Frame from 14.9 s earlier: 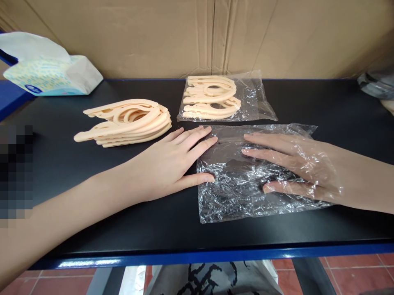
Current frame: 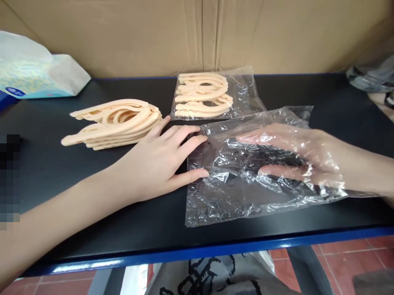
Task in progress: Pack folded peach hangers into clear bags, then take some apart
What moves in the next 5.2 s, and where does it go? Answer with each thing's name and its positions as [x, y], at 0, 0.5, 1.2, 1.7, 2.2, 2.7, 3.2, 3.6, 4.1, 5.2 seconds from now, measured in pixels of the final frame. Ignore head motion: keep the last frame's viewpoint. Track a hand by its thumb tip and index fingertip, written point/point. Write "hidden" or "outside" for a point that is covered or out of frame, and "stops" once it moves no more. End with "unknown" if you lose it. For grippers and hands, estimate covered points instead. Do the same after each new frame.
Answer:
clear plastic bag: [259, 168] [261, 171] [263, 176] [261, 182] [248, 169] [246, 168] stops
left hand: [209, 173]/[205, 139] [213, 175]/[213, 138] [219, 191]/[226, 132] [218, 197]/[226, 136] [213, 185]/[212, 132] [212, 184]/[211, 133] [212, 181]/[211, 133] [211, 182]/[211, 136] [208, 183]/[212, 137] [211, 191]/[206, 142]
right hand: [263, 173]/[237, 143] [251, 198]/[225, 157] [255, 194]/[221, 170] [246, 206]/[220, 163] [259, 160]/[240, 138] [264, 143]/[243, 127] [307, 95]/[285, 95] [266, 110]/[269, 92] [261, 117]/[252, 104] [263, 119]/[252, 100]

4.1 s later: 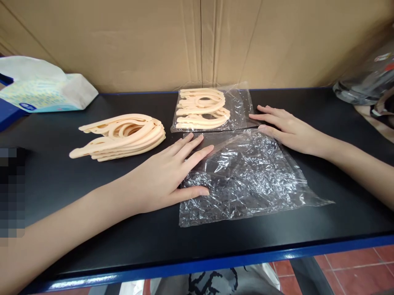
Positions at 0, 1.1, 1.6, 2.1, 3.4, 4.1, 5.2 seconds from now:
clear plastic bag: [242, 178] [242, 178] [242, 178] [219, 174] [205, 188] [204, 202] [229, 191]
folded peach hanger: [119, 132] [119, 132] [119, 132] [116, 123] [239, 164] [301, 161] [285, 161]
left hand: [208, 193]/[211, 148] [211, 201]/[206, 153] [126, 155]/[129, 91] [121, 141]/[134, 101] [217, 192]/[225, 136] [184, 187]/[200, 143] [209, 180]/[212, 142]
right hand: [257, 128]/[248, 116] [258, 131]/[247, 114] [264, 141]/[254, 128] [257, 153]/[246, 152] [251, 176]/[235, 143] [305, 174]/[269, 149] [285, 177]/[262, 149]

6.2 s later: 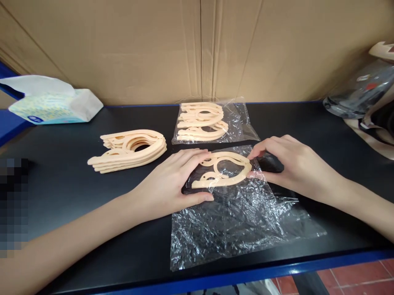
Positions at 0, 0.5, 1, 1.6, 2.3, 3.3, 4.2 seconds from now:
folded peach hanger: [222, 169] [212, 173] stops
left hand: [215, 196]/[213, 155] [213, 202]/[216, 159] [215, 202]/[218, 161] unknown
right hand: [249, 173]/[252, 161] [241, 170]/[237, 151] [249, 167]/[241, 150] [253, 173]/[242, 155] [256, 162]/[249, 150] [257, 164]/[248, 150] [259, 167]/[248, 151]

